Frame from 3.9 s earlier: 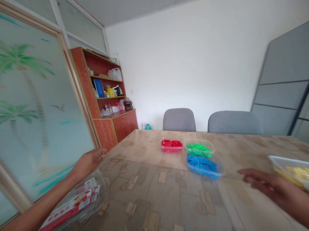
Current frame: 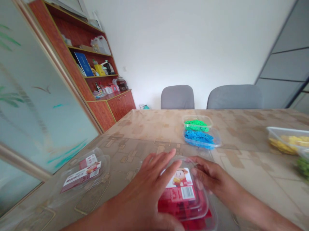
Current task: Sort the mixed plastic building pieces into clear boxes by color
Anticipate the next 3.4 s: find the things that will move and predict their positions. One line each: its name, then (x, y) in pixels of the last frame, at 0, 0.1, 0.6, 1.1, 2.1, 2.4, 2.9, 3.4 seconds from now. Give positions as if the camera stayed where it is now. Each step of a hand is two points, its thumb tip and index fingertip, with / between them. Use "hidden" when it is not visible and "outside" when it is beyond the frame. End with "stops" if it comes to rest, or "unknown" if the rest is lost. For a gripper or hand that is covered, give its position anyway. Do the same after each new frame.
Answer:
clear box of red pieces: (186, 210) (186, 210) (181, 211) (180, 213) (181, 207) (181, 209) (186, 206) (189, 209)
clear lid with red and white label: (176, 187) (183, 172) (178, 198) (180, 201) (179, 198) (180, 200) (183, 199) (184, 201)
left hand: (183, 228)/(181, 161) (162, 176)/(162, 146) (154, 180)/(156, 173) (156, 182)/(157, 177) (155, 185)/(153, 177) (155, 184)/(154, 180) (171, 221)/(173, 178) (176, 223)/(178, 187)
right hand: (193, 166)/(183, 162) (201, 157)/(191, 153) (195, 179)/(188, 172) (194, 177)/(188, 172) (189, 164)/(193, 178) (191, 165)/(191, 179) (189, 165)/(193, 180) (205, 197)/(191, 183)

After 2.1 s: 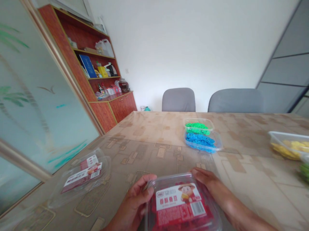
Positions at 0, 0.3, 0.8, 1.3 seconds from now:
clear box of red pieces: (182, 210) (182, 213) (187, 210) (190, 214)
left hand: (156, 187)/(154, 180) (156, 187)/(155, 182) (172, 225)/(174, 181) (176, 228)/(178, 191)
right hand: (190, 168)/(193, 182) (192, 168)/(192, 183) (190, 168)/(194, 184) (206, 201)/(192, 187)

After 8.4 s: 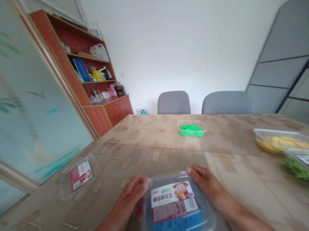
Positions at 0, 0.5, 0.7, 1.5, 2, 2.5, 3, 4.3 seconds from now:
clear box of blue pieces: (177, 210) (177, 208) (183, 207) (185, 204) (188, 207) (187, 205) (187, 205) (191, 211)
clear lid with maroon and white label: (174, 201) (175, 201) (181, 199) (183, 196) (184, 198) stops
left hand: (150, 181)/(150, 187) (153, 182)/(152, 187) (156, 180)/(155, 185) (163, 175)/(161, 183) (162, 176)/(164, 180) (164, 171)/(161, 183) (162, 174)/(164, 175) outside/(201, 194)
right hand: (186, 167)/(192, 181) (187, 168)/(192, 180) (190, 163)/(194, 176) (193, 163)/(197, 175) (192, 163)/(197, 176) (191, 163)/(200, 175) unknown

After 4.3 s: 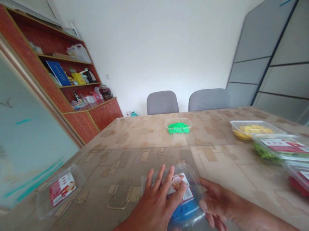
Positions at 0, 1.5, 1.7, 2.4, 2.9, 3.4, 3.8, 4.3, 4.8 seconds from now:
clear box of blue pieces: (178, 202) (173, 199) (175, 199) (171, 193) (181, 178) (176, 168) (176, 168) (176, 168) (175, 171)
clear lid with maroon and white label: (173, 191) (169, 191) (172, 191) (169, 186) (181, 172) (176, 161) (174, 161) (174, 161) (174, 164)
left hand: (179, 230)/(186, 185) (148, 177)/(144, 185) (148, 180)/(145, 187) (148, 172)/(150, 172) (153, 160)/(158, 161) (155, 162)/(155, 157) (156, 162)/(154, 157) (157, 162)/(154, 157) (155, 167)/(153, 160)
right hand: (199, 199)/(189, 180) (178, 161)/(184, 169) (179, 159)/(183, 170) (179, 159)/(187, 169) (189, 155)/(191, 159) (184, 143)/(190, 153) (186, 141)/(193, 152) (186, 142)/(193, 152) (184, 143)/(190, 154)

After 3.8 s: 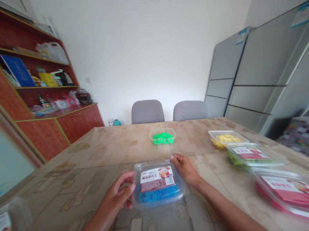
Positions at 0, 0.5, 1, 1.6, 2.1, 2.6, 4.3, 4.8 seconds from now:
clear box of blue pieces: (158, 187) (158, 187) (158, 190) (161, 191) (158, 195) (161, 198) (167, 208) (164, 202)
clear lid with maroon and white label: (157, 179) (157, 179) (157, 182) (160, 185) (156, 188) (158, 191) (164, 201) (141, 185)
left hand: (136, 183)/(134, 176) (137, 183)/(135, 175) (134, 189)/(133, 180) (97, 212)/(107, 197) (137, 183)/(139, 175) (139, 186)/(139, 178) (136, 174)/(143, 186) (127, 165)/(130, 159)
right hand: (170, 155)/(176, 166) (170, 155)/(176, 165) (167, 157)/(173, 168) (163, 164)/(168, 171) (164, 160)/(170, 173) (162, 160)/(169, 171) (166, 165)/(175, 177) (168, 147)/(168, 159)

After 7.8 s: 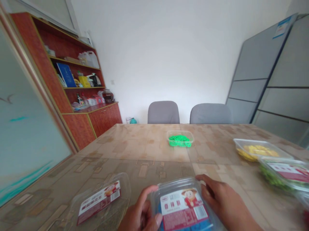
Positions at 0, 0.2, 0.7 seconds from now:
left hand: (160, 213)/(156, 186) (159, 212)/(153, 182) (160, 195)/(158, 195)
right hand: (202, 186)/(194, 181) (200, 185)/(193, 182) (200, 180)/(195, 183)

